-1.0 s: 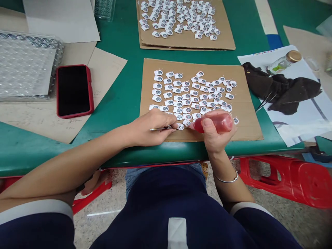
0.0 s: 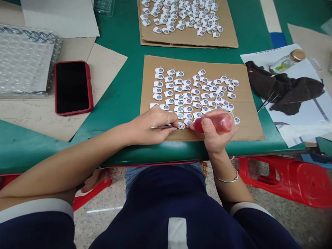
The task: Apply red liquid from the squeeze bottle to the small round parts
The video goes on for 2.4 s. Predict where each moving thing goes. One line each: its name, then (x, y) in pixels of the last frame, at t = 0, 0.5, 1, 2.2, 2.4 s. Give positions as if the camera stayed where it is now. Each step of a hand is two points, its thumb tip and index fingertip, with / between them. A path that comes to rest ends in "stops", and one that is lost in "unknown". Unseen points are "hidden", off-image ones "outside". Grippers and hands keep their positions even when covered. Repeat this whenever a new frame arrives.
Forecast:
red squeeze bottle: (214, 124) (213, 124) (213, 124) (209, 125) (249, 114)
thin brush with yellow end: (163, 127) (163, 126) (163, 125) (163, 121) (160, 118)
left hand: (173, 129)/(177, 131) (172, 129)/(176, 130) (172, 128)/(177, 129) (173, 126)/(176, 127) (173, 123)/(175, 124)
right hand: (202, 121)/(207, 117) (202, 121)/(206, 117) (201, 120)/(205, 117) (196, 124)/(202, 118) (257, 107)/(244, 102)

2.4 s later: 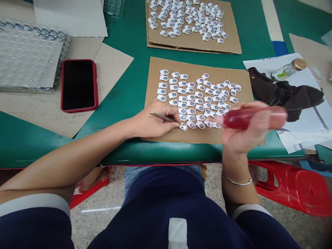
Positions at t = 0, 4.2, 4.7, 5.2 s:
red squeeze bottle: (253, 118) (285, 63) (292, 60) (293, 60)
thin brush with yellow end: (164, 118) hidden hidden (86, 72)
right hand: (261, 112)/(248, 106) (308, 53)/(284, 57) (315, 51)/(299, 52) (315, 51)/(301, 49)

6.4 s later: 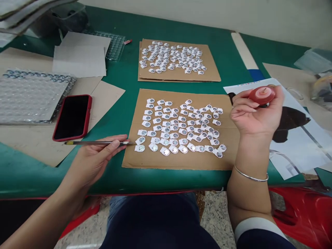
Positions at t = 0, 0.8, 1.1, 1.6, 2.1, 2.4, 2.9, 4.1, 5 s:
red squeeze bottle: (261, 95) (236, 105) (218, 111) (245, 108) (264, 106) (256, 106) (206, 120) (180, 130) (181, 129)
thin brush with yellow end: (100, 143) (159, 147) (156, 165) (156, 168) (152, 172) (150, 176) (154, 184) (157, 192) (156, 192)
left hand: (121, 142)/(124, 138) (169, 148)/(174, 144) (163, 159)/(171, 153) (161, 158)/(169, 154) (160, 158)/(167, 154) (158, 157)/(166, 157) (163, 162)/(165, 161) (166, 166)/(167, 163) (165, 165)/(167, 162)

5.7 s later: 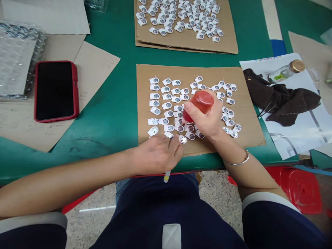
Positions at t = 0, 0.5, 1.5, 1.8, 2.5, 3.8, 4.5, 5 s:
red squeeze bottle: (198, 106) (199, 106) (202, 106) (239, 139) (210, 144) (208, 144) (208, 144) (206, 143)
thin brush with yellow end: (168, 175) (167, 175) (172, 144) (171, 127) (164, 127) (165, 125) stops
left hand: (176, 148)/(177, 146) (176, 148)/(177, 146) (173, 138)/(173, 142) (175, 129)/(174, 135) (170, 130)/(174, 133) stops
right hand: (183, 107)/(192, 103) (182, 109)/(193, 103) (185, 114)/(195, 103) (231, 139)/(252, 117) (196, 140)/(208, 133) (195, 140)/(205, 133) stops

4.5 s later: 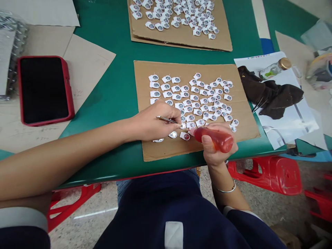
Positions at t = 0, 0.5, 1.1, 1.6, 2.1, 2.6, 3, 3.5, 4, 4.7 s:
red squeeze bottle: (214, 139) (211, 138) (283, 95) (223, 97) (221, 101) (200, 107) (191, 109) (190, 109) (191, 108) (193, 107)
thin brush with yellow end: (169, 120) (168, 121) (162, 102) (155, 152) (154, 154) (163, 173) (165, 177) stops
left hand: (176, 126)/(178, 128) (175, 125)/(179, 128) (181, 113)/(180, 115) (168, 143)/(170, 141) (165, 141)/(166, 140) (169, 147)/(168, 146) (173, 150)/(171, 145) (173, 149)/(170, 146) stops
right hand: (201, 136)/(210, 129) (199, 136)/(208, 128) (292, 87)/(271, 85) (218, 91)/(211, 93) (214, 96)/(210, 93) (185, 107)/(188, 104) (176, 113)/(182, 109) (175, 113)/(181, 107) (175, 110)/(183, 106) (177, 108)/(185, 105)

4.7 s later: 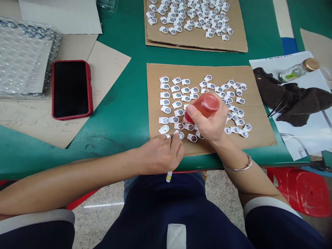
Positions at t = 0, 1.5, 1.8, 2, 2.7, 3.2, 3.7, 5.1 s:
red squeeze bottle: (202, 109) (204, 110) (203, 112) (203, 111) (213, 109) (205, 110) (204, 111) (202, 112)
thin brush with yellow end: (170, 175) (166, 169) (164, 162) (162, 156) (158, 137) (157, 133) (157, 132) (156, 119)
left hand: (178, 148)/(177, 145) (174, 146)/(173, 147) (171, 143)/(171, 145) (168, 142)/(173, 142) (172, 135)/(174, 137) (173, 133)/(173, 134) (173, 131)/(174, 133) (173, 127)/(171, 126)
right hand: (186, 109)/(195, 106) (186, 112)/(197, 107) (186, 114)/(196, 109) (185, 114)/(195, 110) (199, 108)/(202, 108) (188, 112)/(196, 109) (187, 113)/(195, 109) (186, 114)/(192, 110)

